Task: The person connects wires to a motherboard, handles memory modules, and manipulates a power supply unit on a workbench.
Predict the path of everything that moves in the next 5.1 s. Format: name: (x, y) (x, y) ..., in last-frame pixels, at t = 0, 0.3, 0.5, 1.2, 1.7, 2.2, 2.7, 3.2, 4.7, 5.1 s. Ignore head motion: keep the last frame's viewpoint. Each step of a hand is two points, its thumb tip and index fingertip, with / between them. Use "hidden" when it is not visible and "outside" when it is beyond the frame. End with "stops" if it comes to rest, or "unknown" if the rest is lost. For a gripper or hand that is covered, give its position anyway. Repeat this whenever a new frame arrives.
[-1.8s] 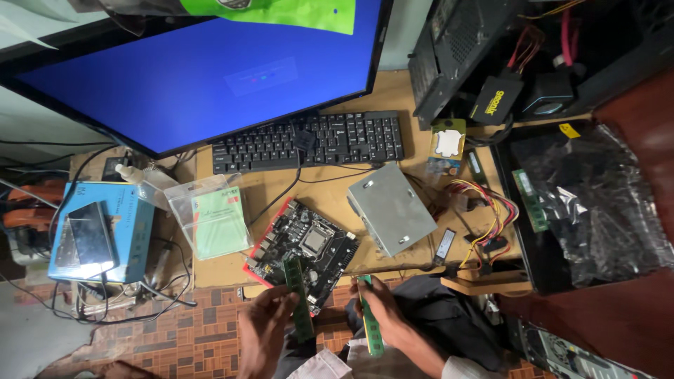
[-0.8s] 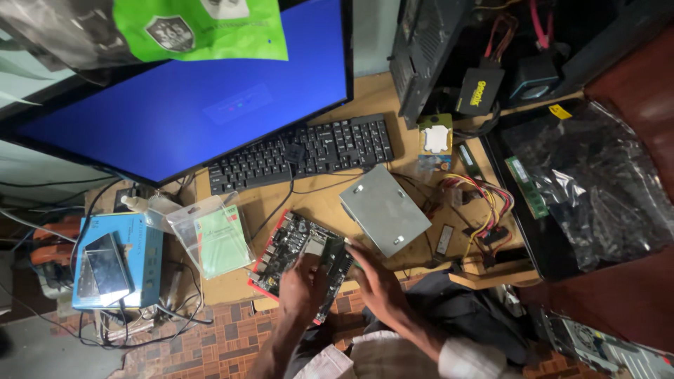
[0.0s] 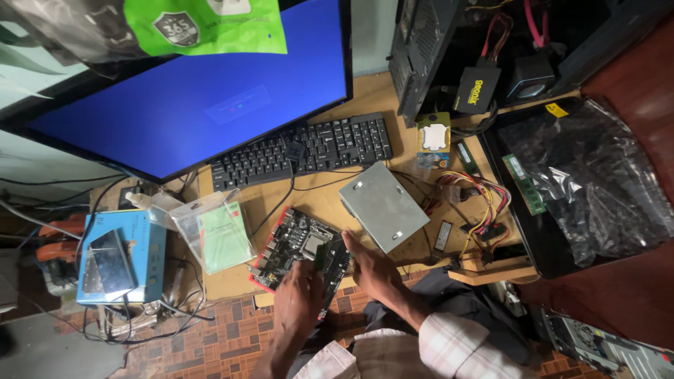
green RAM stick: (319, 263) (316, 259) (299, 259) (284, 313) (282, 311) (283, 309) (302, 295) (316, 265) (330, 266) (328, 265)
green RAM stick: hidden hidden (369, 285) (371, 319) (368, 315) (367, 312) (372, 307) (372, 305) (380, 293) (379, 291)
left hand: (315, 273)/(311, 271) (315, 266)/(308, 263) (302, 267)/(297, 260) (317, 306)/(306, 306) (315, 304)/(304, 307) (313, 307)/(303, 309) (300, 289)/(304, 293) (314, 262)/(314, 257) (325, 267)/(323, 266) (323, 264)/(321, 266)
right hand: (356, 260)/(348, 230) (356, 264)/(346, 234) (360, 278)/(356, 273) (347, 283)/(345, 290) (343, 284)/(342, 289) (343, 283)/(340, 289) (344, 278)/(343, 286) (346, 274)/(343, 285) (360, 259)/(354, 262) (361, 260)/(354, 261)

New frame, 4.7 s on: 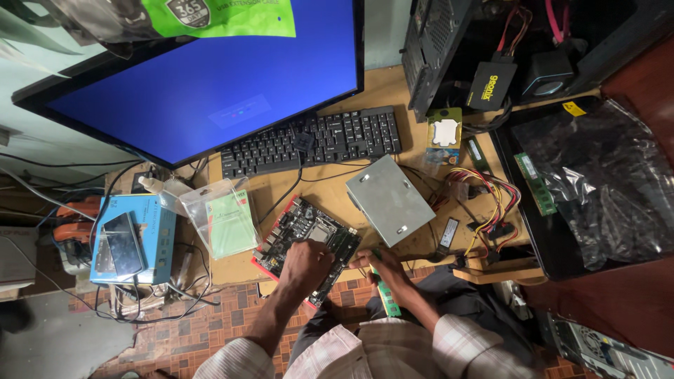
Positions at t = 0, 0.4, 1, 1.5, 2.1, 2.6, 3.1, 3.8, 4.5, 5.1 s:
green RAM stick: (335, 256) (334, 255) (334, 254) (330, 231) (335, 256) (335, 255) (337, 254) (337, 256) (336, 257) (326, 254)
left hand: (331, 256)/(328, 256) (329, 253)/(327, 256) (330, 250)/(327, 252) (322, 241)/(328, 240) (321, 256)/(326, 239) (324, 259)/(328, 241) (327, 257)/(328, 248) (331, 261)/(328, 250) (325, 257)/(324, 254) (308, 246)/(314, 250)

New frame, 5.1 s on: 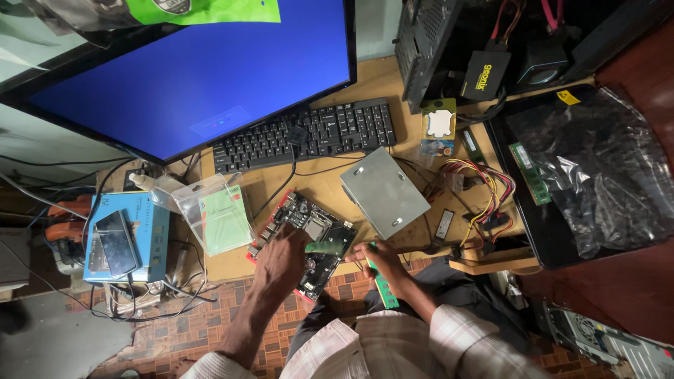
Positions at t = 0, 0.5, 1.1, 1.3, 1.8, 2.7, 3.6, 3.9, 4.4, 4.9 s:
green RAM stick: (319, 247) (309, 235) (331, 253) (332, 253) (332, 254) (331, 252) (333, 259) (360, 255) (395, 167) (395, 143)
green RAM stick: (381, 278) (383, 278) (383, 279) (383, 279) (383, 279) (383, 278) (397, 278) (406, 277) (502, 249) (450, 242)
left hand: (300, 241)/(307, 244) (314, 251)/(317, 249) (315, 254)/(321, 257) (320, 254)/(322, 258) (324, 247)/(328, 243) (324, 251)/(325, 247) (321, 264)/(315, 244) (349, 253)/(345, 235) (398, 161)/(399, 157) (433, 233)/(436, 216)
right hand: (364, 244)/(357, 249) (364, 245)/(358, 250) (365, 245)/(356, 250) (364, 245)/(356, 250) (363, 244)/(355, 250) (363, 244)/(357, 251) (419, 221)/(379, 221) (427, 225)/(386, 219) (534, 210)/(509, 210) (481, 209)/(463, 208)

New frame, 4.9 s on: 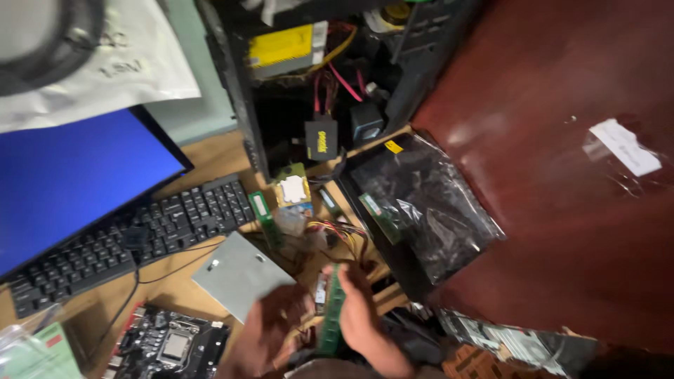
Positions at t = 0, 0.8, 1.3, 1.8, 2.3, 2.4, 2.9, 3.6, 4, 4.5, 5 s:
green RAM stick: (333, 311) (284, 334) (277, 333) (269, 338) (266, 338) (263, 334) (265, 327) (241, 341) outside outside outside
olive-green RAM stick with white and red labels: (331, 204) (331, 204) (331, 204) (331, 204) hidden hidden hidden (332, 179) (133, 346) hidden hidden
left hand: (302, 319)/(302, 299) (278, 353)/(278, 353) (274, 352)/(271, 358) (264, 356)/(261, 365) (260, 361)/(258, 367) (255, 354)/(255, 362) (262, 350)/(257, 358) (231, 353)/(227, 360) outside outside outside
right hand: (349, 268)/(337, 271) (327, 208)/(335, 197) (325, 207)/(335, 197) (324, 206)/(329, 200) (323, 209)/(328, 193) (312, 210)/(328, 197) (313, 206)/(332, 197) (335, 177)/(339, 172) (269, 231)/(216, 237) outside outside

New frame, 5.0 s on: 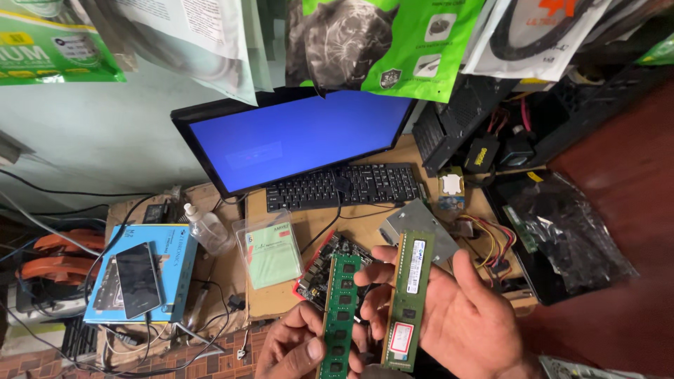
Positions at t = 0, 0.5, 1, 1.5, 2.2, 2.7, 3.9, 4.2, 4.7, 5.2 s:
green RAM stick: (339, 318) (370, 318) (429, 314) (360, 270) (367, 282) (363, 290) stops
olive-green RAM stick with white and red labels: (409, 301) (461, 299) (478, 301) (460, 279) (416, 299) (394, 294) hidden hidden hidden (442, 298)
left hand: (317, 335)/(323, 338) (339, 343)/(351, 342) (414, 356)/(399, 317) (354, 282)/(356, 274) (360, 284)/(360, 285) (364, 286)/(370, 278) (363, 290)/(367, 282) (362, 291)/(369, 282) (364, 292)/(366, 291) (366, 294)/(366, 292)
right hand: (464, 250)/(376, 252) (524, 262)/(430, 253) (536, 265)/(448, 252) (487, 257)/(441, 248) (417, 302)/(403, 304) (397, 300)/(386, 294) (389, 312)/(390, 296) (389, 311)/(387, 296) (389, 311)/(385, 297) (460, 267)/(415, 271)

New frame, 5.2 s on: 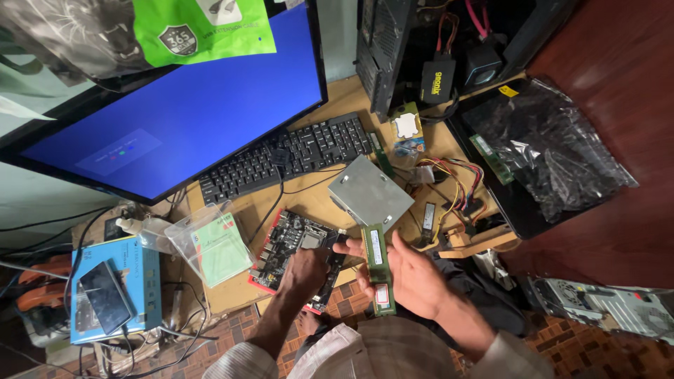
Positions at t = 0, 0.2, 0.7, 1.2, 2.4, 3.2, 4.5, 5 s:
olive-green RAM stick with white and red labels: (379, 270) (385, 270) (390, 281) (391, 289) (406, 311) (424, 368) outside outside
left hand: (326, 264)/(327, 261) (326, 265)/(327, 262) (325, 264)/(327, 262) (323, 262)/(326, 263) (328, 265)/(330, 255) (310, 367)/(327, 308) outside outside
right hand: (397, 229)/(349, 243) (409, 225)/(350, 239) (421, 230)/(353, 247) (428, 234)/(352, 251) (459, 256)/(357, 259) (416, 347)/(366, 337) outside/(342, 372) outside/(341, 370)

